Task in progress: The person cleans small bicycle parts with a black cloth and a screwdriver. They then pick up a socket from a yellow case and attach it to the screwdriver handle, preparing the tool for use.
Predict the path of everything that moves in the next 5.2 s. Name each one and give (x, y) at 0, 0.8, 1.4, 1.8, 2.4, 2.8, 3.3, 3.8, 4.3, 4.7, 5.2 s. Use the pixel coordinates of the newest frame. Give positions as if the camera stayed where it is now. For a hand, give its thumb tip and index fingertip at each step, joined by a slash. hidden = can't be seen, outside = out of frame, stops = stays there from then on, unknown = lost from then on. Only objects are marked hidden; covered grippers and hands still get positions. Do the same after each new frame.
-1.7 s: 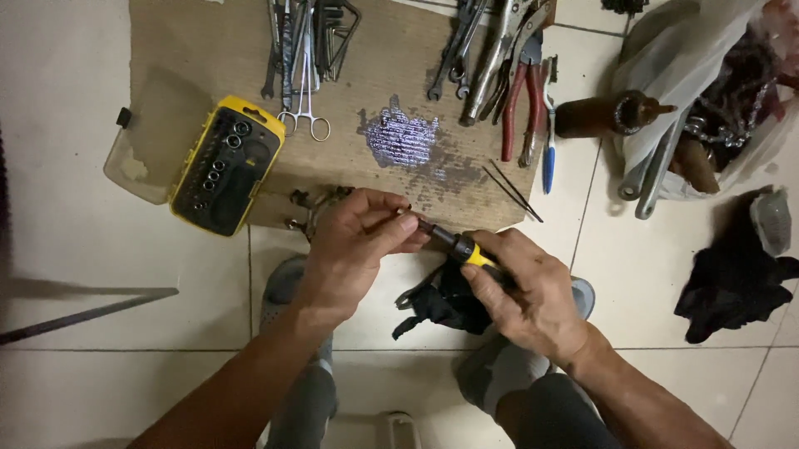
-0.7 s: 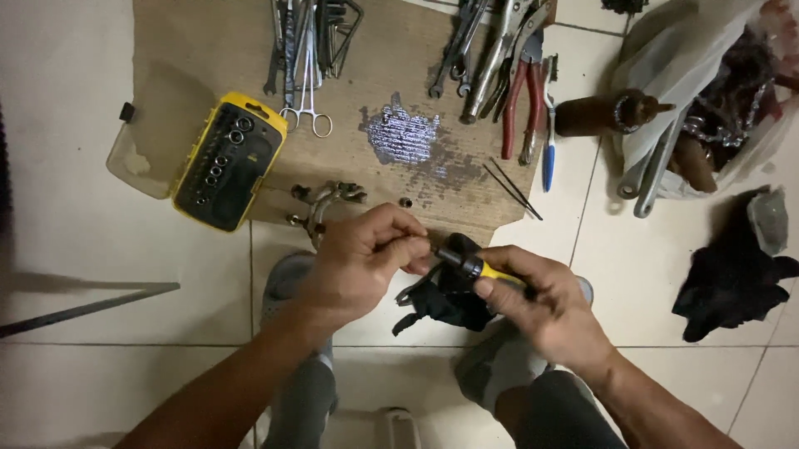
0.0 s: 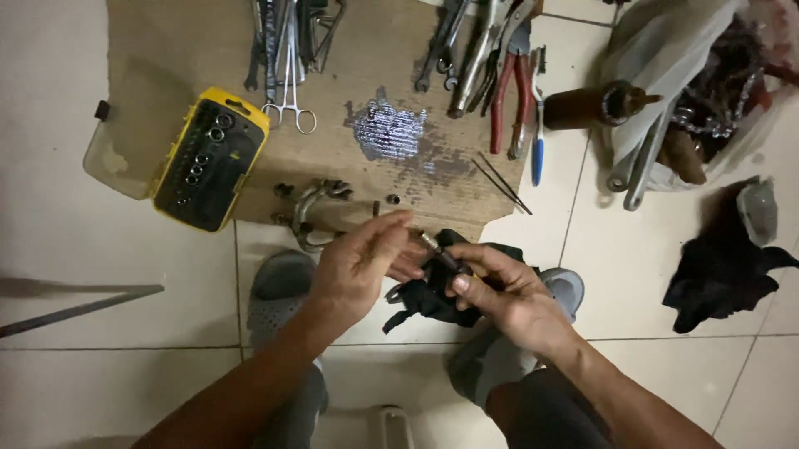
yellow and black screwdriver handle: (464, 272) (502, 292) (475, 303) (497, 289) (481, 294) (484, 304) (487, 301) (488, 266) (497, 271) (500, 284) (490, 291)
small steel socket: (427, 239) (465, 251) hidden hidden hidden hidden hidden hidden hidden hidden (386, 227)
shiny steel socket: (393, 200) (393, 200) (393, 200) (393, 200) (393, 200) (393, 200) (397, 200) (439, 230) (447, 244) (454, 262) (456, 271)
left hand: (406, 233)/(418, 218) (447, 304)/(449, 299) (447, 289)/(443, 286) (410, 259)/(405, 266) (386, 237)/(394, 226) (388, 222)/(375, 210) (394, 210)/(391, 196) (433, 232)/(440, 223) (435, 251)/(453, 231) (440, 255)/(454, 249) (447, 267)/(454, 264)
right hand: (459, 280)/(446, 252) (499, 295)/(485, 269) (451, 306)/(436, 291) (466, 285)/(457, 282) (469, 283)/(463, 278) (469, 276)/(461, 259) (473, 270)/(464, 252) (467, 271)/(459, 250) (476, 267)/(464, 246) (473, 278)/(456, 261) (467, 286)/(460, 281)

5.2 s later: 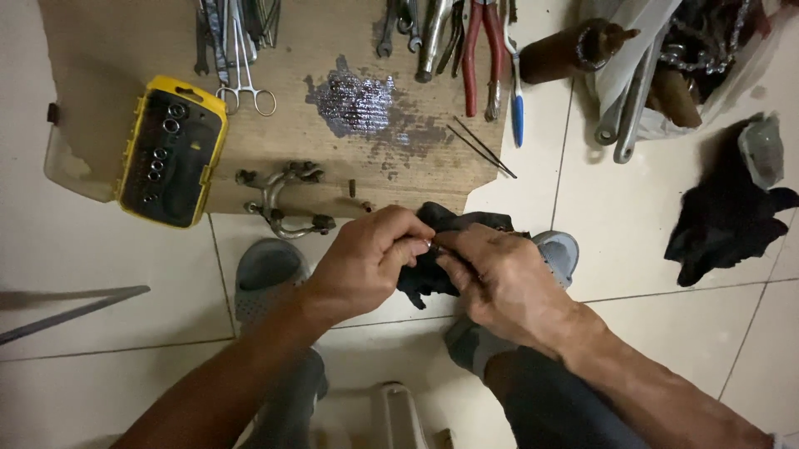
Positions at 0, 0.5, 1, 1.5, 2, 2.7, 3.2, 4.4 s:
yellow and black screwdriver handle: (464, 262) (467, 262) (466, 266) (445, 269) (474, 261) (400, 242) (381, 214) (397, 226)
shiny steel socket: (429, 244) (436, 250) (433, 252) (413, 244) (451, 217) (361, 217) (337, 192) (343, 197)
metal bicycle brake caliper: (273, 193) (273, 193) (273, 193) (273, 193) (273, 193) (273, 193) (274, 189) (321, 217)
black cleaning cloth: (431, 272) (431, 272) (431, 272) (431, 272) (437, 254) (372, 297) stops
left hand: (421, 240)/(429, 237) (430, 241)/(432, 243) (427, 236)/(433, 237) (402, 246)/(409, 211) (411, 288)/(413, 292) (293, 248)/(265, 228) (291, 188)/(284, 169) (325, 214)/(329, 184)
right hand: (440, 259)/(434, 254) (442, 260)/(436, 261) (434, 268)/(430, 262) (439, 282)/(420, 248) (466, 262)/(450, 235) (402, 256)/(384, 226) (370, 221)/(355, 200) (381, 234)/(363, 202)

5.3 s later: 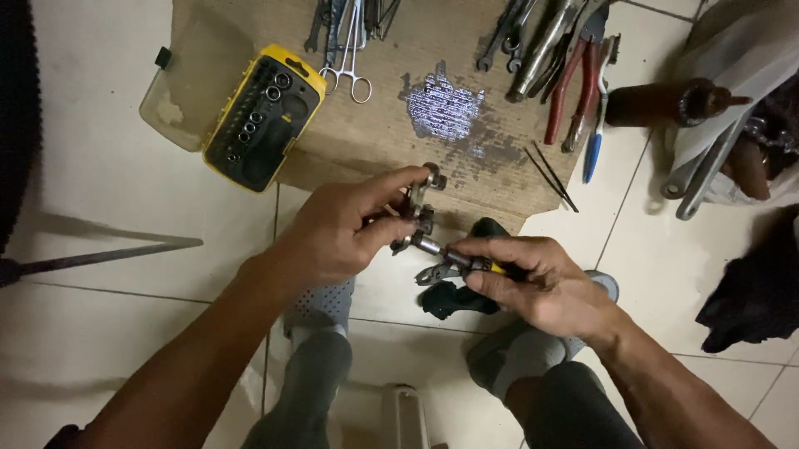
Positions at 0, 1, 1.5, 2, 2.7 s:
yellow and black screwdriver handle: (487, 266) (467, 259) (491, 272) (498, 274) (485, 268)
metal bicycle brake caliper: (415, 207) (406, 231) (409, 228) (417, 218) (412, 236)
left hand: (406, 222)/(426, 169) (416, 201)/(398, 221) (424, 249)/(419, 194) (428, 241)/(427, 178) (427, 208)/(408, 233)
right hand: (470, 276)/(445, 248) (459, 260)/(456, 246) (483, 290)/(463, 264) (483, 287)/(464, 255) (488, 282)/(461, 266)

